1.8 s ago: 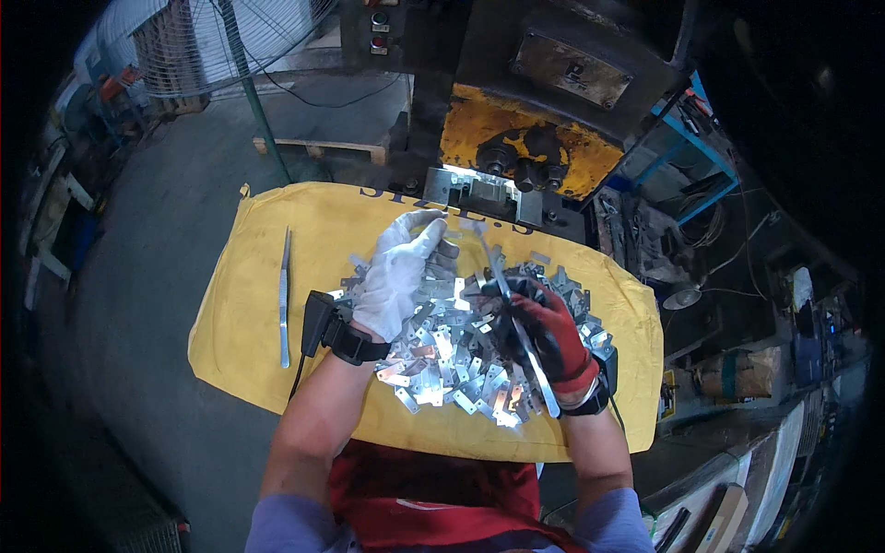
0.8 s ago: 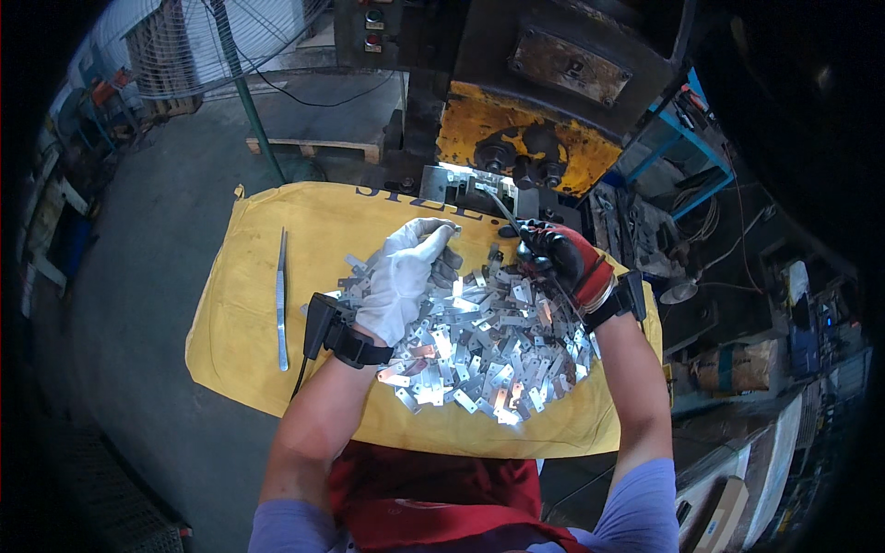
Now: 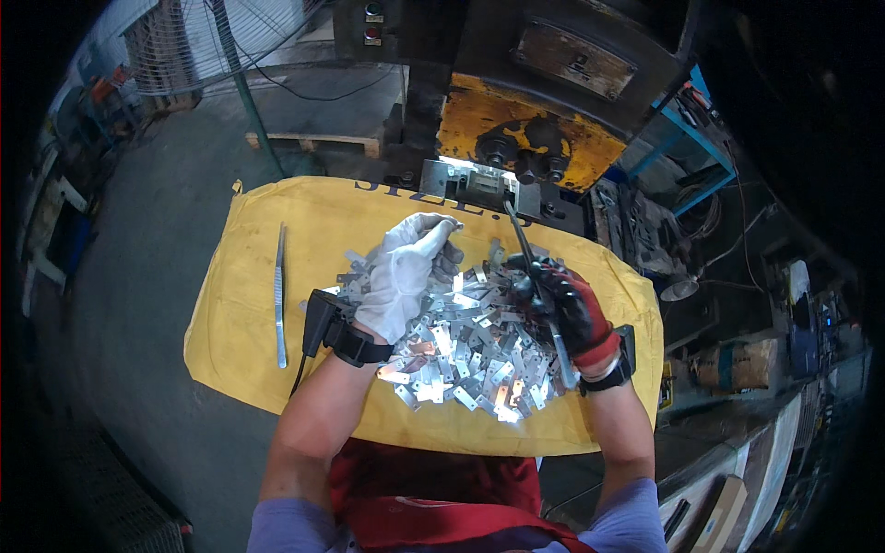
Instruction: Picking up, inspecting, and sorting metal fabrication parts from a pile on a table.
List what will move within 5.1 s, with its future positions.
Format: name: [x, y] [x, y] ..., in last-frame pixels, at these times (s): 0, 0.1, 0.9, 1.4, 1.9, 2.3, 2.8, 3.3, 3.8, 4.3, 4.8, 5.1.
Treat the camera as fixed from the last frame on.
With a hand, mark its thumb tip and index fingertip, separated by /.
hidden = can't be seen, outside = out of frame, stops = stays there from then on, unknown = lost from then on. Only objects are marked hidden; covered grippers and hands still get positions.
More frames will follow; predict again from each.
long steel tweezers: [542, 293] [530, 284] [542, 290] [529, 278] [556, 282] [557, 300] [550, 294] [516, 316] [508, 320] [523, 287] [512, 267] [535, 287]
small flat metal plate: hidden hidden hidden hidden hidden hidden [440, 241] [441, 227] [443, 229] [489, 192] [485, 181] hidden
left hand: [447, 223]/[457, 228] [448, 228]/[456, 233] [416, 209]/[423, 207] [414, 207]/[421, 206] [450, 274]/[443, 246] [463, 300]/[458, 283] [436, 232]/[435, 226] [432, 230]/[433, 221] [434, 232]/[437, 224] [418, 210]/[429, 210] [430, 213]/[444, 218] [411, 205]/[419, 206]
right hand: [549, 270]/[522, 266] [530, 251]/[508, 249] [547, 266]/[520, 260] [531, 250]/[505, 242] [566, 255]/[527, 246] [563, 269]/[532, 259] [560, 274]/[531, 265] [521, 300]/[497, 293] [510, 313]/[489, 294] [522, 255]/[503, 251] [519, 238]/[490, 233] [551, 259]/[513, 253]

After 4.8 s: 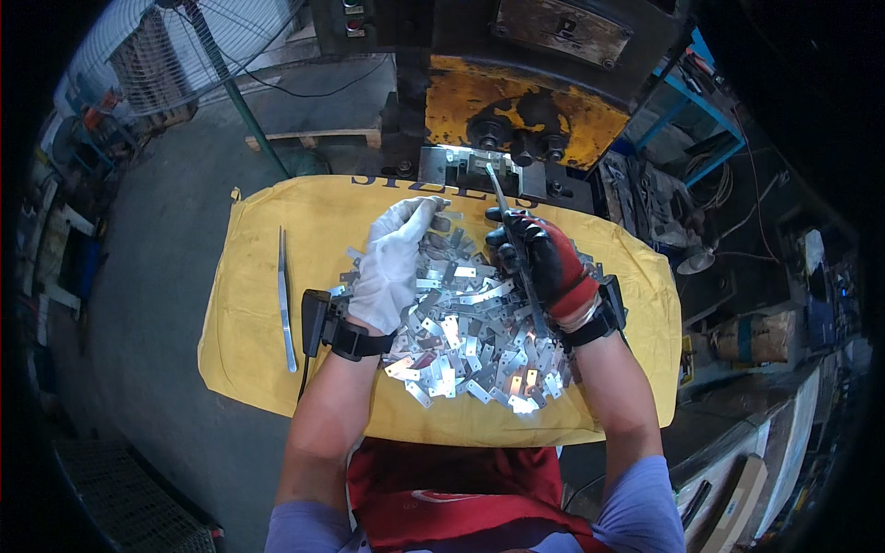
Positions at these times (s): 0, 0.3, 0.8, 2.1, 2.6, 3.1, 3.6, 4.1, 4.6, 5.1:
long steel tweezers: [521, 253] [546, 272] [538, 264] [556, 274] [551, 271] [545, 274] [529, 284] [534, 283] [527, 273] [538, 282]
small flat metal plate: hidden hidden hidden hidden hidden hidden hidden [496, 270] [500, 280] [468, 222]
left hand: [431, 203]/[446, 206] [410, 196]/[419, 196] [400, 193]/[413, 193] [447, 263]/[439, 253] [437, 225]/[438, 222] [446, 243]/[445, 232] [451, 226]/[454, 219] [482, 266]/[489, 259] [488, 268]/[495, 266] [452, 230]/[457, 214]
right hand: [526, 222]/[496, 218] [560, 242]/[522, 238] [538, 235]/[511, 232] [561, 256]/[534, 245] [565, 254]/[531, 244] [553, 257]/[527, 245] [523, 269]/[509, 267] [524, 272]/[515, 276] [514, 295]/[518, 273] [546, 271]/[523, 258]

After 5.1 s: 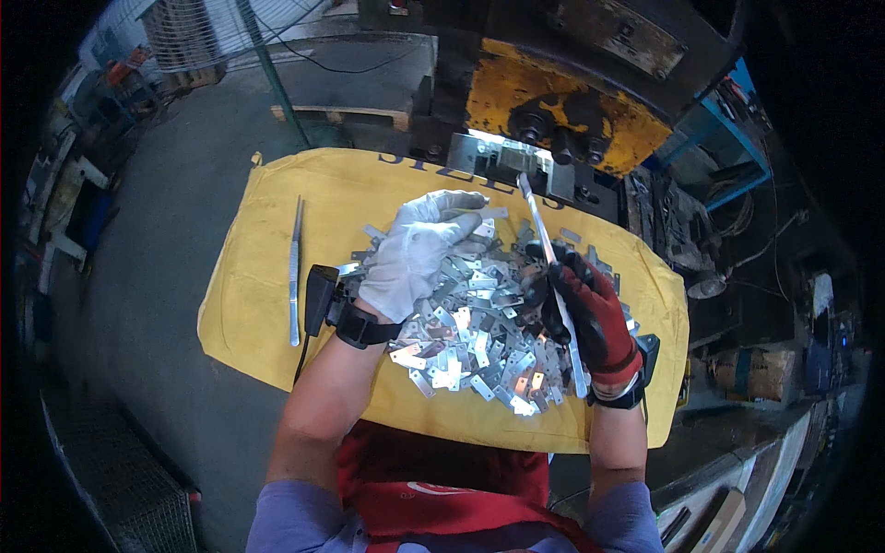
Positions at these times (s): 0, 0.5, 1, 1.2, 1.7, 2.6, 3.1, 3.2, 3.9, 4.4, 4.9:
long steel tweezers: [557, 283] [537, 299] [554, 255] [558, 252] [574, 269] [553, 236] [520, 290] [520, 292] [554, 267] [551, 250] [563, 251]
small flat metal plate: [494, 213] [482, 201] [517, 162] [518, 160] hidden hidden hidden hidden hidden hidden hidden
small flat metal plate: hidden hidden hidden hidden [483, 229] [488, 227] [460, 188] [461, 188] [523, 166] [518, 156] hidden
left hand: [476, 219]/[482, 204] [461, 204]/[463, 196] [465, 198]/[470, 201] [470, 203]/[477, 205] [476, 220]/[481, 215] [475, 217]/[475, 223] [443, 185]/[447, 193] [442, 182]/[447, 191] [464, 207]/[467, 194] [472, 210]/[475, 207] [464, 207]/[469, 204]
right hand: [567, 273]/[544, 257] [542, 289]/[522, 278] [550, 221]/[529, 221] [558, 213]/[532, 214] [588, 244]/[550, 238] [556, 205]/[527, 203] [525, 270]/[504, 264] [522, 273]/[500, 266] [546, 231]/[527, 227] [556, 216]/[526, 213] [570, 220]/[537, 221]

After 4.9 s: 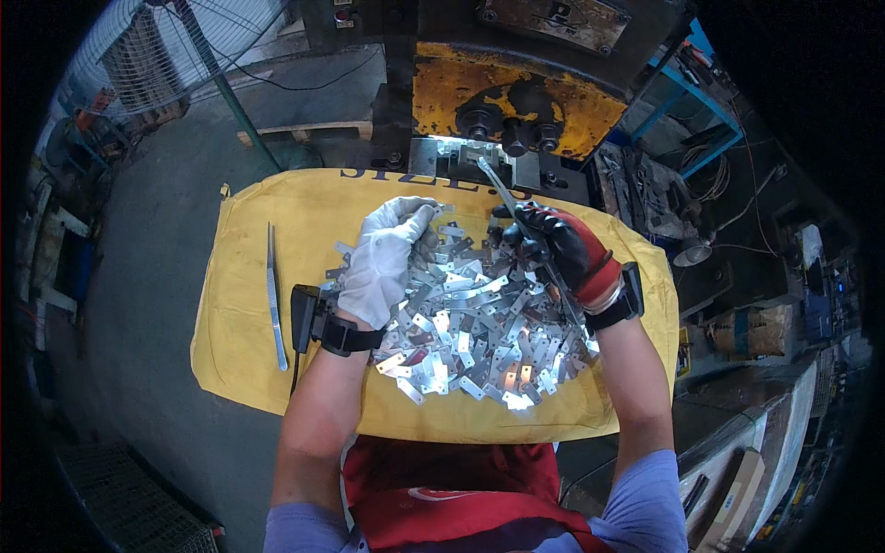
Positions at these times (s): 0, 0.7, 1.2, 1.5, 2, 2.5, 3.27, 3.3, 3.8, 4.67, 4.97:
long steel tweezers: [536, 242] [542, 268] [532, 247] [521, 240] [505, 291] [509, 291] [529, 241] [530, 243] [535, 269] [523, 226] [502, 306]
left hand: [430, 212]/[435, 208] [431, 207]/[439, 203] [434, 208]/[435, 213] [419, 201]/[423, 203] [414, 197]/[416, 201] [420, 198]/[426, 204] [418, 198]/[428, 208] [418, 197]/[428, 206] [418, 197]/[427, 202] [425, 199]/[438, 206] [438, 207]/[452, 211]
right hand: [538, 210]/[507, 215] [543, 239]/[513, 240] [527, 217]/[503, 218] [526, 210]/[496, 209] [504, 271]/[480, 262] [513, 263]/[490, 254] [533, 206]/[498, 210] [538, 207]/[500, 212] [542, 249]/[515, 240] [527, 197]/[499, 197] [500, 287]/[477, 281]

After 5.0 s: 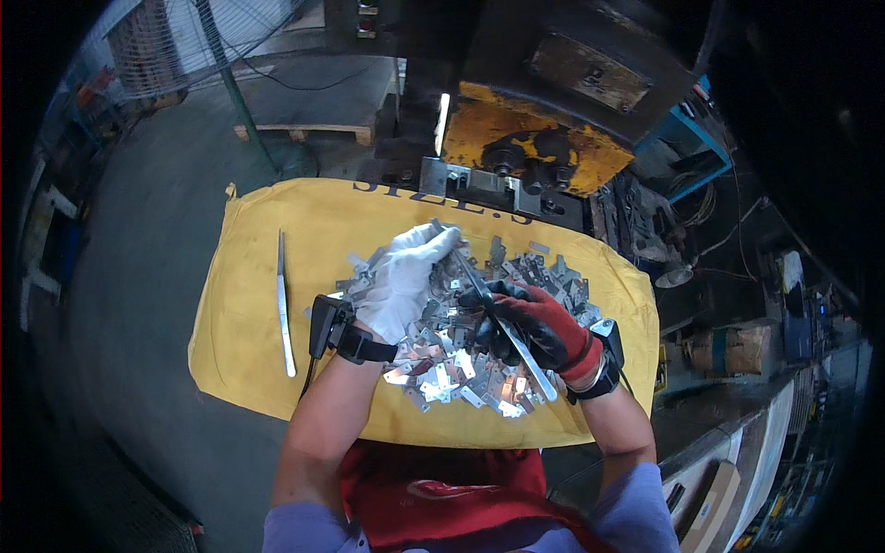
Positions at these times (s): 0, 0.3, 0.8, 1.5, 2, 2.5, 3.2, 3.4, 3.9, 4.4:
long steel tweezers: [505, 324] [547, 260] [575, 228] [492, 279] [506, 231] [476, 216] [585, 248] [577, 237] [596, 210] [575, 208]
left hand: [450, 228]/[461, 231] [437, 218]/[453, 224] [432, 226]/[445, 221] [470, 247]/[484, 244] [455, 238]/[469, 230] [438, 253]/[450, 215] [441, 249]/[452, 231] [429, 230]/[445, 231] [422, 231]/[436, 231] [443, 238]/[455, 235]
right hand: [505, 306]/[482, 299] [572, 295]/[561, 272] [573, 235]/[572, 220] [527, 300]/[508, 271] [514, 270]/[512, 239] [490, 258]/[465, 222] [601, 269]/[598, 247] [595, 253]/[591, 235] [613, 198]/[601, 194] [626, 189]/[607, 175]

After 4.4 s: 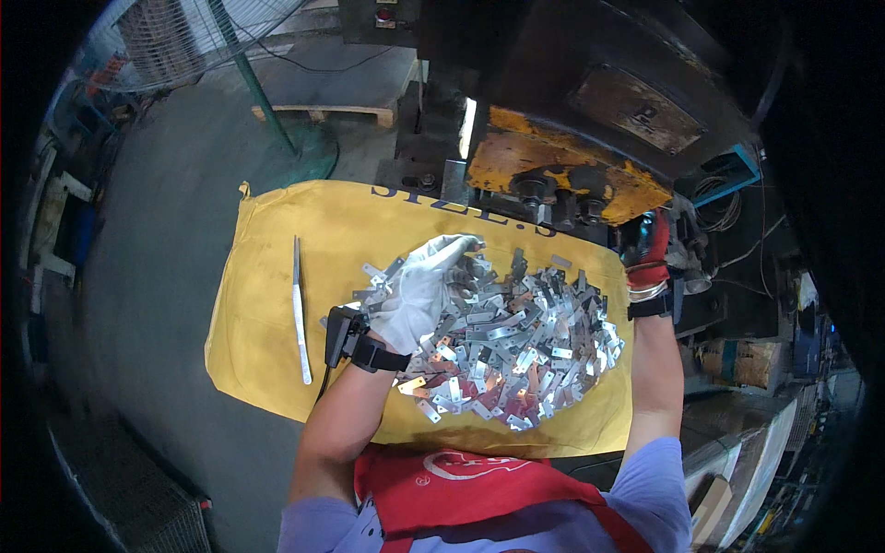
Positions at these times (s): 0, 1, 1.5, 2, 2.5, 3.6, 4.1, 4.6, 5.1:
long steel tweezers: [600, 225] [533, 225] [506, 230] [612, 247] hidden hidden [619, 273] [623, 265] [627, 255]
left hand: [463, 250]/[475, 246] [462, 270]/[479, 242] [461, 261]/[475, 240] [465, 265]/[480, 245] [467, 248]/[483, 244] [466, 271]/[478, 250] [474, 284]/[487, 260] [453, 292]/[470, 265] [492, 309]/[505, 296]
right hand: [653, 206]/[635, 187] [558, 252]/[557, 232] [509, 264]/[495, 225] [652, 267]/[638, 249] [642, 200]/[626, 184] [656, 205]/[633, 189] [613, 290]/[610, 278] [499, 416]/[498, 385] [653, 268]/[637, 248]

